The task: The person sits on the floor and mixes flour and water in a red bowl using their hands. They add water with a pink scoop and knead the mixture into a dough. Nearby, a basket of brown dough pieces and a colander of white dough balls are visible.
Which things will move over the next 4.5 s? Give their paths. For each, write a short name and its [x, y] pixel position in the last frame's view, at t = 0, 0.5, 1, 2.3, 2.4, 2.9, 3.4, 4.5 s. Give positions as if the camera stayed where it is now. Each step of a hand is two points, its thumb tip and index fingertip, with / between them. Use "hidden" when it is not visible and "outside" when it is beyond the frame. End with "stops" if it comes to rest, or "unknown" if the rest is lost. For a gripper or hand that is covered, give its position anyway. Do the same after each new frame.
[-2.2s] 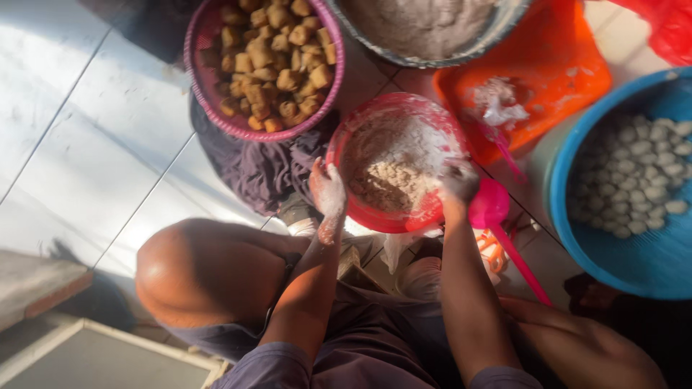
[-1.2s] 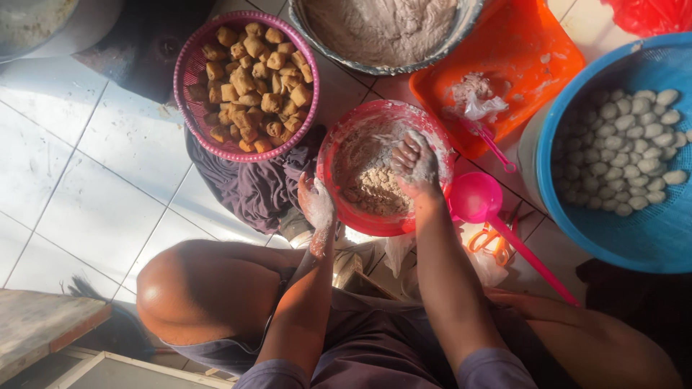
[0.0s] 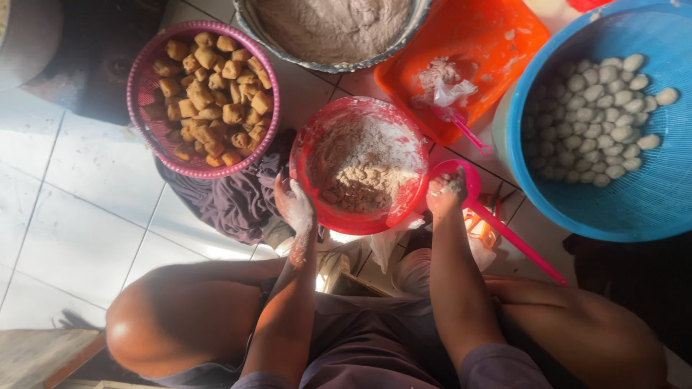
left hand: [292, 182]/[277, 176] [295, 177]/[279, 167] [326, 185]/[305, 161] [302, 188]/[295, 186] [302, 189]/[295, 187] [296, 186]/[294, 193] [298, 190]/[295, 195] [295, 194]/[295, 198]
right hand: [462, 164]/[455, 173] [367, 163]/[364, 152] [467, 177]/[461, 178] [467, 176]/[456, 171] [467, 178]/[455, 172] [379, 152]/[382, 150] [326, 178]/[335, 148] [368, 178]/[369, 162]

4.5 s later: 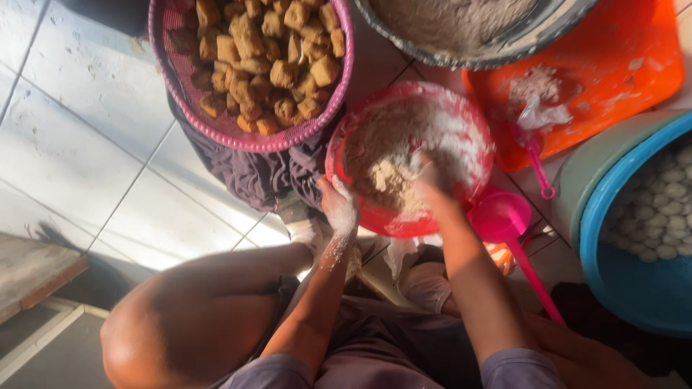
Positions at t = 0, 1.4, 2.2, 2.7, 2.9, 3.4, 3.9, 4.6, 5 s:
red mixing bowl: [410, 159] [413, 165] [417, 160] [414, 164] [411, 165] [411, 171] [416, 169] [412, 176] [416, 170]
left hand: [335, 177]/[331, 178] [337, 158]/[325, 152] [339, 154]/[330, 152] [338, 162]/[327, 158] [336, 179]/[328, 174] [338, 180]/[331, 179] [336, 181]/[329, 182] [339, 176]/[335, 177] [340, 170]/[336, 167]
right hand: [413, 171]/[417, 152] [384, 194]/[378, 161] [413, 183]/[414, 147] [412, 154]/[408, 135] [412, 165]/[404, 140] [426, 172]/[421, 152] [387, 187]/[371, 168] [395, 190]/[404, 158] [392, 132]/[396, 136]

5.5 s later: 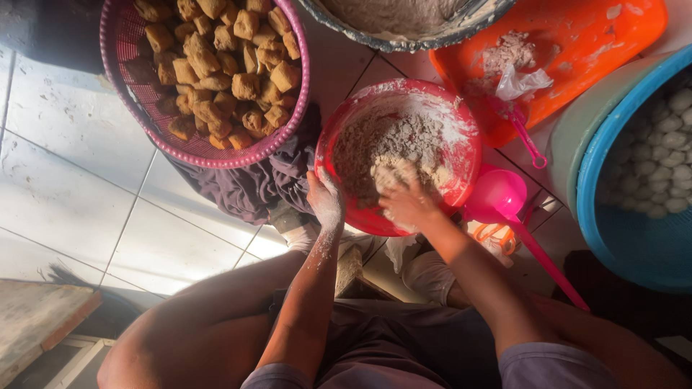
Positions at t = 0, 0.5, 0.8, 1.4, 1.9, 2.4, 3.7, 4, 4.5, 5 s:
red mixing bowl: [399, 157] [400, 163] [404, 152] [406, 157] [405, 154] [415, 160] [413, 152] [415, 150] [449, 146] [410, 136]
crumbly flour dough: [391, 155] [388, 160] [393, 146] [400, 149] [393, 155] [393, 162] [407, 144] [411, 152] [449, 189] [426, 196]
left hand: [322, 169]/[322, 174] [322, 168]/[318, 171] [322, 170]/[313, 170] [327, 164]/[321, 167] [327, 158]/[322, 162] [332, 156]/[325, 160] [330, 159]/[321, 161] [331, 158]/[319, 158] [395, 202]/[360, 189] [420, 309]/[435, 298]
right hand: [394, 215]/[382, 205] [395, 161]/[383, 137] [363, 166]/[373, 129] [367, 161]/[358, 153] [377, 163]/[390, 126] [389, 105]/[389, 114] [355, 156]/[363, 149] [375, 195]/[376, 174] [411, 237]/[409, 214] [428, 219]/[431, 204]

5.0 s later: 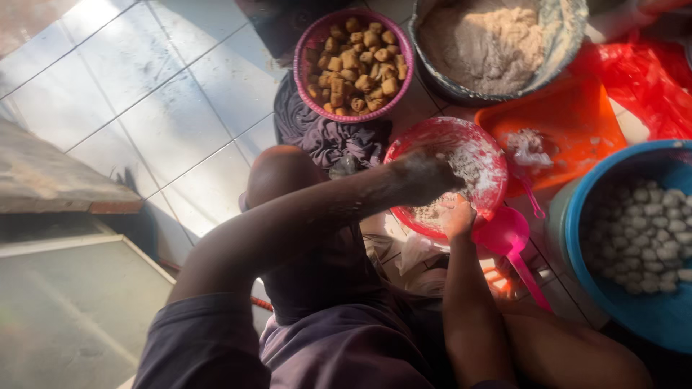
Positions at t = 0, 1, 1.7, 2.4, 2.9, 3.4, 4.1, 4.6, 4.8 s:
crumbly flour dough: [450, 187] [437, 157] [435, 156] [423, 155] [427, 143] [426, 136] [428, 141] [427, 138] [429, 132]
left hand: [440, 187]/[453, 186] [368, 129]/[395, 91] [363, 142]/[387, 111] [368, 147]/[384, 125] [372, 149]/[385, 128] [375, 145]/[390, 126] [380, 148]/[394, 130] [381, 158]/[396, 141] [382, 158]/[398, 145]
right hand: [444, 206]/[450, 197] [422, 175]/[419, 157] [426, 158]/[433, 138] [438, 135]/[445, 141] [420, 148]/[423, 133] [402, 138]/[418, 110] [396, 133]/[404, 118] [404, 127]/[411, 123] [389, 124]/[401, 109]

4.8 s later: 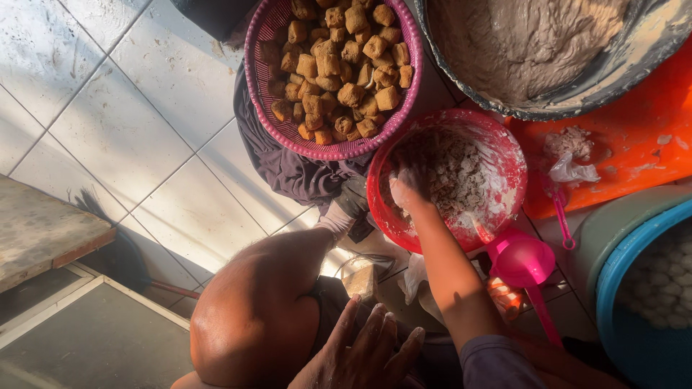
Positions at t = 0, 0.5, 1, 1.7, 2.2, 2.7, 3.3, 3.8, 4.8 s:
left hand: [395, 361]/[414, 330] [392, 357]/[407, 321] [396, 363]/[413, 325] [395, 361]/[414, 334] [392, 359]/[411, 330] [392, 368]/[411, 327] [388, 376]/[406, 330] [389, 372]/[409, 327] [395, 386]/[417, 347]
right hand: [387, 168]/[401, 145] [408, 191]/[404, 165] [403, 191]/[399, 167] [396, 160]/[399, 157] [404, 214]/[397, 194] [421, 204]/[410, 181] [443, 204]/[455, 172] [457, 180]/[469, 164] [453, 183]/[477, 159]

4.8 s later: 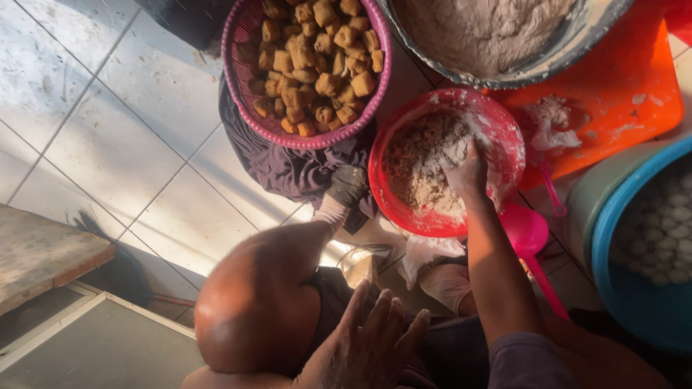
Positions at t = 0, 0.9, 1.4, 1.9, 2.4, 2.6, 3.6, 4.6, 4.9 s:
crumbly flour dough: [430, 163] [426, 167] [427, 166] [435, 168] [435, 168] [435, 168] [435, 168] [436, 147] [439, 164]
left hand: [404, 353]/[421, 312] [409, 321]/[424, 303] [408, 361]/[433, 314] [393, 324]/[421, 299] [436, 309]/[458, 284] [421, 296]/[438, 271] [406, 298]/[411, 278] [454, 359]/[465, 335] [440, 361]/[462, 331]
right hand: [445, 165]/[466, 138] [450, 156]/[472, 142] [415, 204]/[412, 184] [534, 241]/[529, 235] [481, 212]/[481, 202] [542, 219]/[545, 214] [451, 214]/[459, 212] [451, 165]/[455, 147] [466, 211]/[484, 215]

